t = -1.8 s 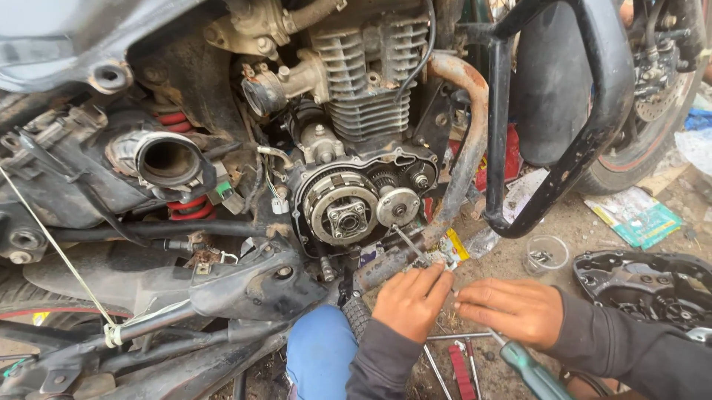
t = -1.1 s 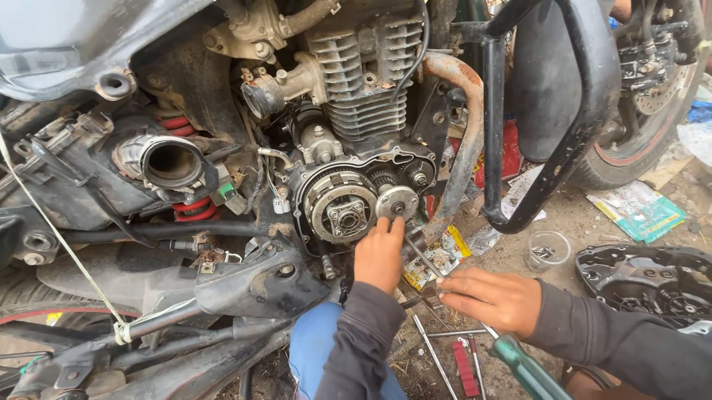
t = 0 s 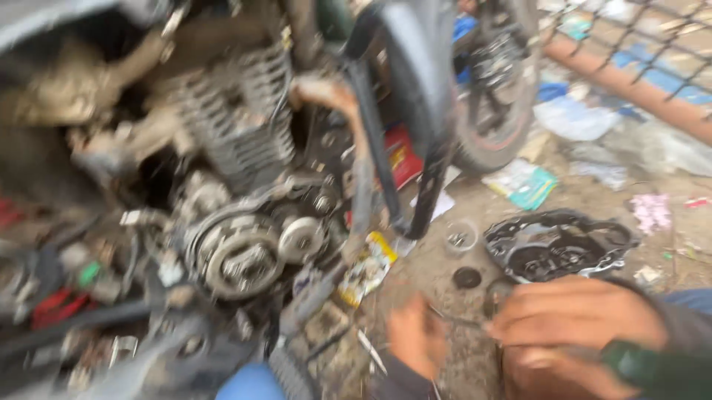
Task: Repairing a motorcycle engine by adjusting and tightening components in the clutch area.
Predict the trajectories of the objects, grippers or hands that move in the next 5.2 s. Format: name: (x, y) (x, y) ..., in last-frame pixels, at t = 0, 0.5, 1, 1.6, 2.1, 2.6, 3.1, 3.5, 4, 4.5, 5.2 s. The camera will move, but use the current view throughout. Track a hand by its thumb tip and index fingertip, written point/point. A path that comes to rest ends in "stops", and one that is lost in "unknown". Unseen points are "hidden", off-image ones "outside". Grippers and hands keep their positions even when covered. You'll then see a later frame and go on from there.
long screwdriver with green handle: (567, 347) outside (597, 273) (430, 337) (426, 334) (403, 351) (421, 338) stops
left hand: (443, 330)/(435, 315) (468, 262)/(459, 255) (435, 259)/(392, 239) (375, 277)/(358, 254) (371, 277)/(354, 257) (358, 298)/(343, 258) (356, 296)/(354, 279) (356, 296)/(349, 278) (369, 302)/(368, 293) (371, 295)/(372, 285) (365, 307)/(370, 280)
right hand: (532, 359)/(505, 335) outside/(694, 254) (539, 275)/(518, 268) (409, 322)/(388, 302) (405, 319)/(383, 300) (371, 318)/(360, 297) (384, 337)/(382, 292) (382, 330)/(405, 307) (377, 330)/(406, 307) stops

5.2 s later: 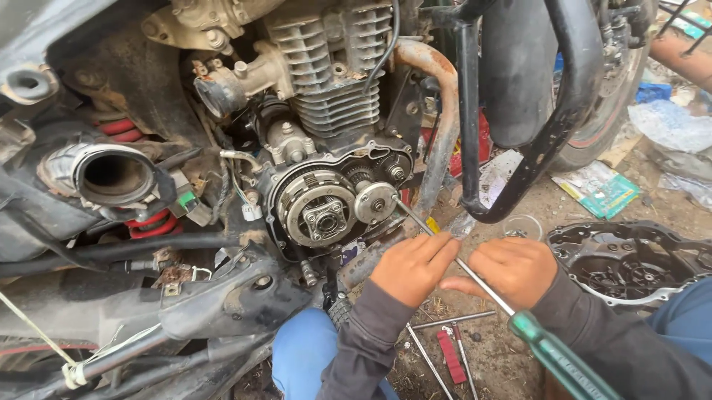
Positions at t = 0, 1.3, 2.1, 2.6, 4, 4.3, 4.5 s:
long screwdriver with green handle: (498, 300) (512, 295) (510, 315) (521, 297) (607, 254) (496, 295) (487, 305)
left hand: (443, 266)/(454, 240) (446, 251)/(451, 233) (415, 224)/(421, 206) (391, 210)/(402, 197) (475, 227)/(427, 195) (420, 235)/(417, 203) (412, 240)/(407, 212)
right hand: (448, 286)/(486, 270) (454, 269)/(486, 261) (454, 283)/(484, 272) (467, 260)/(485, 254) (530, 227)/(539, 222) (450, 257)/(459, 252) (439, 268)/(447, 259)

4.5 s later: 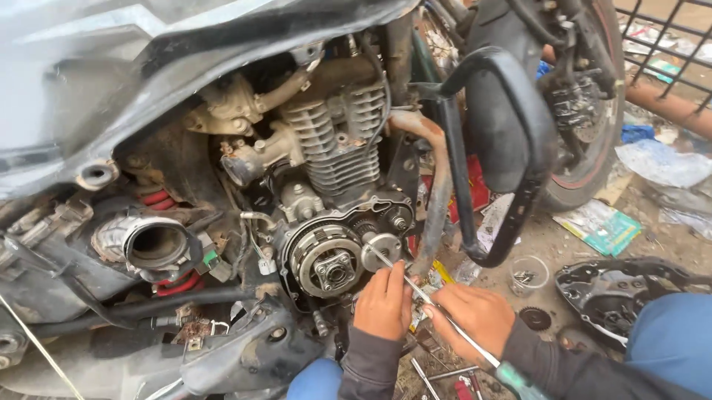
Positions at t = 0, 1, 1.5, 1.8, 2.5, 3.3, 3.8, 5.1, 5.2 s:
long screwdriver with green handle: (478, 348) (472, 342) (451, 363) (458, 351) (448, 360) (440, 361) (452, 350) (439, 353) (439, 356)
left hand: (408, 285)/(400, 260) (403, 288)/(390, 254) (383, 301)/(395, 271) (388, 290)/(389, 275) (401, 310)/(408, 285) (402, 317)/(402, 297) (399, 314)/(405, 298) (412, 324)/(412, 306) (415, 322)/(410, 313)
right hand: (430, 313)/(438, 304) (416, 296)/(423, 305) (402, 312)/(423, 316) (396, 320)/(420, 312) (405, 320)/(427, 323) (413, 349)/(418, 329) (420, 339)/(418, 323) outside/(463, 396) (453, 386)/(446, 339)

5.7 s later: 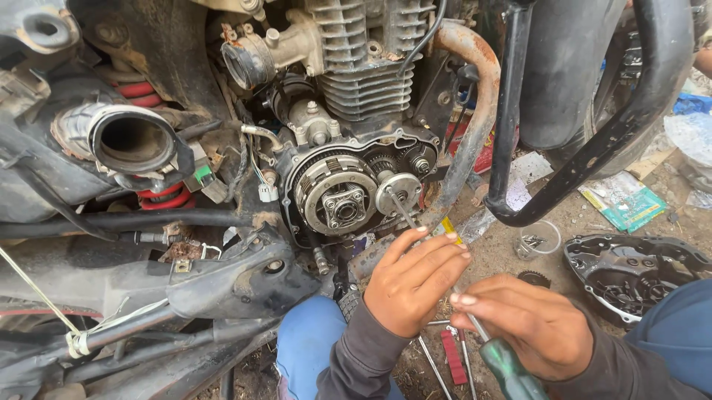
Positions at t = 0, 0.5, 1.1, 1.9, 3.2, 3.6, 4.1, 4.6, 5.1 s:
long screwdriver with green handle: (475, 323) (459, 325) (511, 319) (658, 290) (637, 288) (580, 302) (513, 319) (499, 322) (506, 335)
left hand: (447, 279)/(463, 252) (465, 276)/(440, 266) (383, 204)/(395, 181) (391, 183)/(378, 190) (395, 178)/(382, 196) (402, 181)/(390, 193) (427, 184)/(412, 193) (515, 238)/(507, 233) (495, 260)/(486, 249)
right hand: (464, 327)/(472, 294) (464, 326)/(458, 297) (492, 302)/(477, 288) (625, 286)/(611, 263) (622, 308)/(597, 269) (579, 328)/(549, 285) (513, 326)/(506, 319) (492, 345)/(491, 340) (451, 355)/(453, 339)

